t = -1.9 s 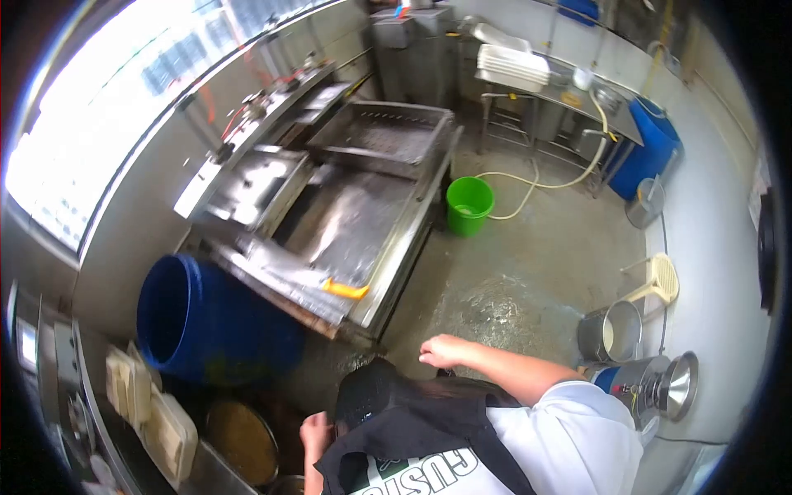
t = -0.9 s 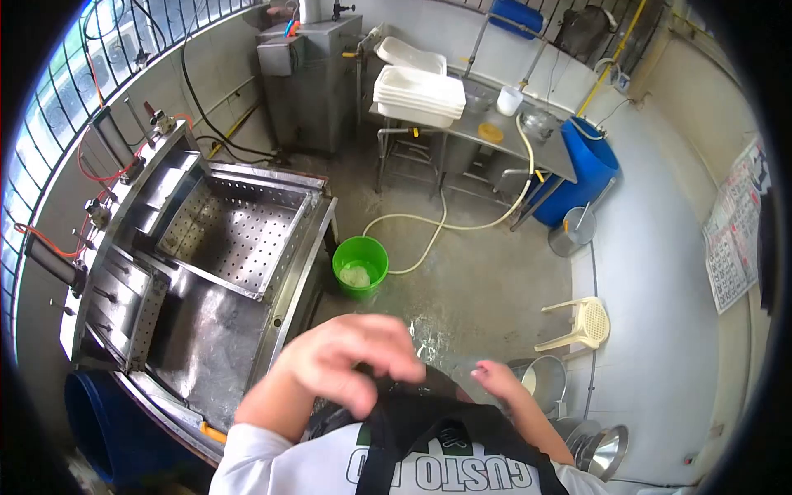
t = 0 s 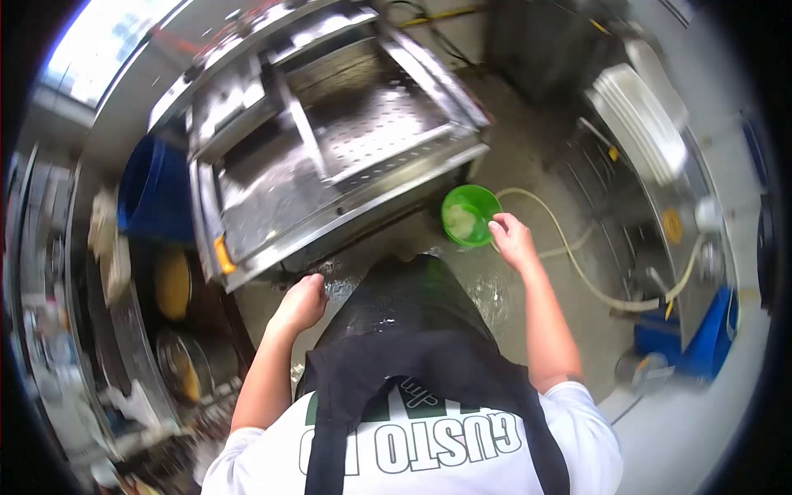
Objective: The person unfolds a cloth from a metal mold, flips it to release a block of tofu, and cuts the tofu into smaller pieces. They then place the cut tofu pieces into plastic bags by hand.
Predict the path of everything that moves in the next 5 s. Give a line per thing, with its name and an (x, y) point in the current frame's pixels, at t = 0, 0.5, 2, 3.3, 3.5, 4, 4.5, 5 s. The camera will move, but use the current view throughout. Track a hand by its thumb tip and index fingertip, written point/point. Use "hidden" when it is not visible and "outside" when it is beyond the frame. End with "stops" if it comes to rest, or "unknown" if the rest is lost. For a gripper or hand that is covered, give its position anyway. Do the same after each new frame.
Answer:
knife with orange handle: (218, 233) (214, 226) (208, 169) stops
perforated metal mold: (238, 121) (238, 121) (234, 128) (251, 179) stops
white cloth: hidden hidden hidden (239, 175) (239, 175) (237, 175) (200, 205) (227, 194)
left hand: (326, 293)/(319, 287) (233, 252)/(210, 243) (231, 145)/(215, 128) (204, 210)/(199, 214) (218, 191)/(204, 183) (235, 187)/(232, 188) (163, 244)/(164, 245) (206, 250)/(198, 251)
right hand: (491, 222)/(495, 218) (284, 209)/(287, 202) (233, 98)/(230, 95) (284, 167)/(294, 149) (259, 160)/(255, 135) (249, 192)/(245, 168) (232, 188)/(232, 189) (254, 172)/(260, 170)

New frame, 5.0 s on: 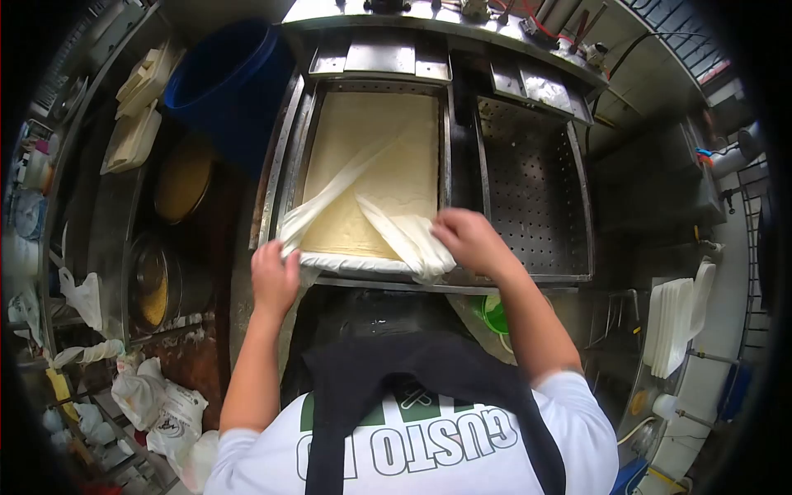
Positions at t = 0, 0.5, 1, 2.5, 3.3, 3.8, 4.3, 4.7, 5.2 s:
white cloth: (371, 210) (370, 170) (307, 181) (383, 201) (379, 206) (373, 195) (374, 191) (375, 188) (372, 184)
large tofu slab: (359, 226) (359, 226) (359, 226) (359, 226) (359, 226) (359, 226) (359, 226) (359, 226) (372, 175)
left hand: (296, 252)/(283, 245) (323, 180)/(319, 186) (239, 157)/(245, 166) (333, 85)/(337, 73) (319, 86)/(315, 85) (291, 103)/(279, 108) (317, 270)/(322, 249) (291, 229)/(286, 223) (269, 220)/(267, 234)
right hand: (437, 228)/(439, 224) (415, 111)/(419, 110) (358, 167)/(375, 161) (436, 81)/(439, 75) (447, 96)/(456, 92) (472, 149)/(478, 151) (454, 255)/(456, 259) (454, 253)/(463, 246) (433, 235)/(442, 223)

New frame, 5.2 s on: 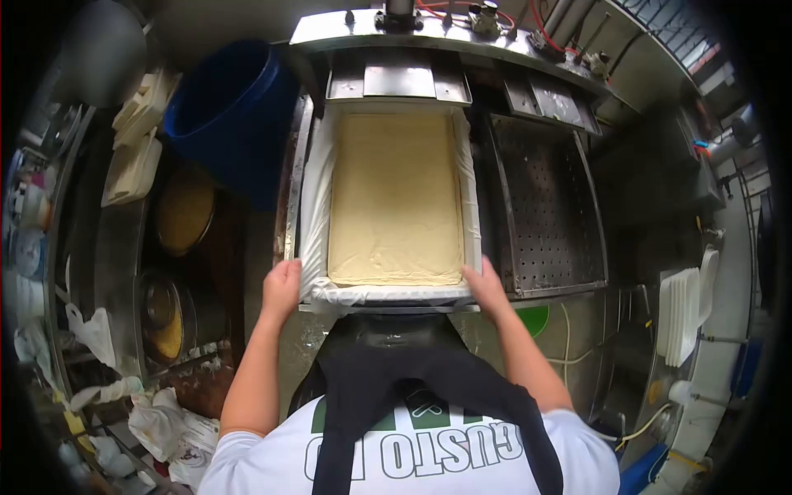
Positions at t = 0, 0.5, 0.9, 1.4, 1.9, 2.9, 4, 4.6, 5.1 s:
perforated metal mold: (394, 204) (399, 179) (399, 179) (399, 179) (399, 179) (399, 179) (399, 179) (399, 179) (398, 215)
white cloth: (390, 208) (395, 205) (396, 178) (396, 178) (396, 178) (396, 178) (396, 178) (396, 178) (401, 216)
large tofu slab: (395, 202) (394, 175) (394, 175) (394, 175) (394, 175) (394, 175) hidden hidden hidden
flat metal sheet: hidden (114, 247) (114, 247) (114, 247) (113, 244) (116, 355) (387, 245) (390, 200) (394, 215)
left hand: (299, 257)/(296, 270) (324, 320)/(316, 311) (234, 360)/(233, 356) (186, 383)/(186, 383) (173, 384)/(175, 388) (123, 375)/(126, 367) (309, 281)/(306, 281) (321, 217)/(304, 198) (330, 204)/(320, 201)
right hand: (465, 261)/(470, 247) (484, 308)/(498, 278) (261, 316)/(263, 305) (172, 303)/(180, 305) (131, 261)/(137, 263) (156, 350)/(146, 338) (461, 246)/(469, 229) (460, 198)/(474, 179) (463, 236)/(475, 235)

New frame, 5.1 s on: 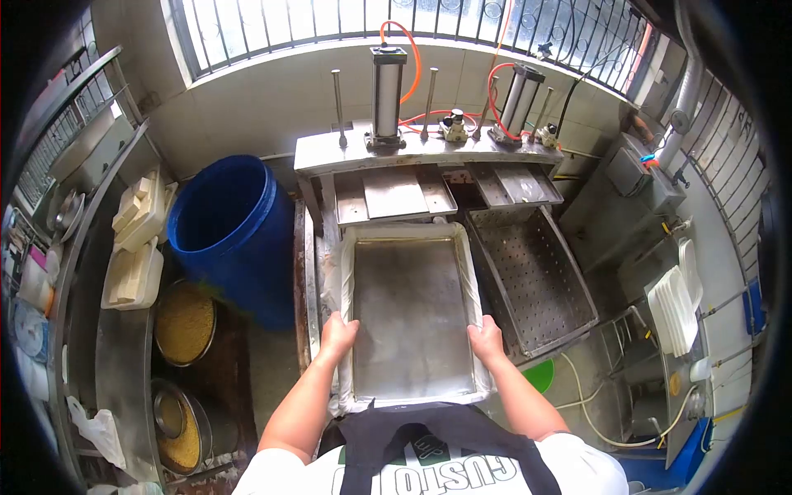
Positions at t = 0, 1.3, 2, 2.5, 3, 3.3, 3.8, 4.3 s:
perforated metal mold: (410, 318) (214, 411) (157, 382) (156, 370) (139, 353) (120, 361) (123, 372) (158, 322)
white cloth: (408, 318) (206, 416) (154, 382) (150, 371) (136, 377) (112, 365) (114, 380) (140, 336)
large tofu slab: hidden hidden hidden hidden hidden hidden (136, 414) (151, 425)
flat metal sheet: (410, 319) (189, 432) (137, 381) (130, 367) (106, 361) (125, 395) (160, 441) (184, 470)
left hand: (354, 319)/(343, 316) (178, 467)/(179, 468) (127, 414)/(129, 418) (142, 413)/(142, 417) (129, 399)/(129, 399) (89, 397)/(96, 381) (142, 434)/(148, 428) (155, 475)/(159, 470)
right hand: (472, 324)/(480, 320) (213, 407)/(216, 399) (136, 345)/(140, 338) (145, 326)/(146, 337) (93, 353)/(89, 328) (102, 399)/(83, 386) (107, 415)/(88, 400) (106, 313)/(114, 297)

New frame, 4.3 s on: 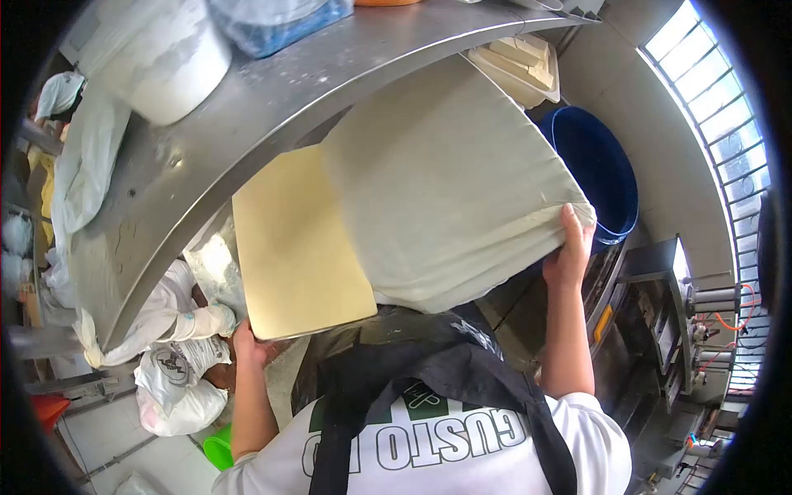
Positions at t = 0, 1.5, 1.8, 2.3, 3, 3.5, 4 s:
perforated metal mold: (464, 186) (548, 275) (609, 405) outside (600, 416) (605, 402) (608, 414)
white cloth: (458, 192) (553, 280) (602, 402) outside (603, 419) (599, 398) (604, 411)
large tofu slab: (299, 245) (325, 207) stops
left hand: (250, 311)/(261, 307) (566, 190)/(553, 217) (706, 407)/(682, 391) outside (610, 381)/(599, 384) (638, 376)/(641, 368) (641, 340)/(639, 330)
right hand: (566, 204)/(572, 192) (553, 402)/(555, 381) (557, 467)/(567, 447) outside (588, 470)/(589, 462) (594, 462)/(594, 462) (598, 456)/(604, 455)

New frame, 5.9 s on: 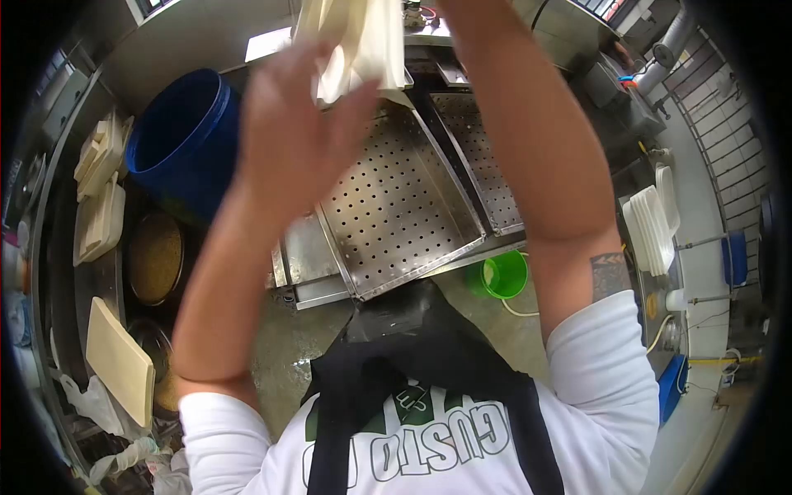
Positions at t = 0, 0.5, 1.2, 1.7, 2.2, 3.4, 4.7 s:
knife with orange handle: (287, 148) (287, 148) (287, 148) (287, 148) (287, 148) (290, 175) (86, 363)
perforated metal mold: (390, 198) (387, 192) (383, 183) (383, 183) (383, 183) hidden hidden
white cloth: hidden hidden (645, 241) (556, 260) hidden hidden hidden
flat metal sheet: hidden hidden hidden hidden hidden (162, 394) (143, 366)

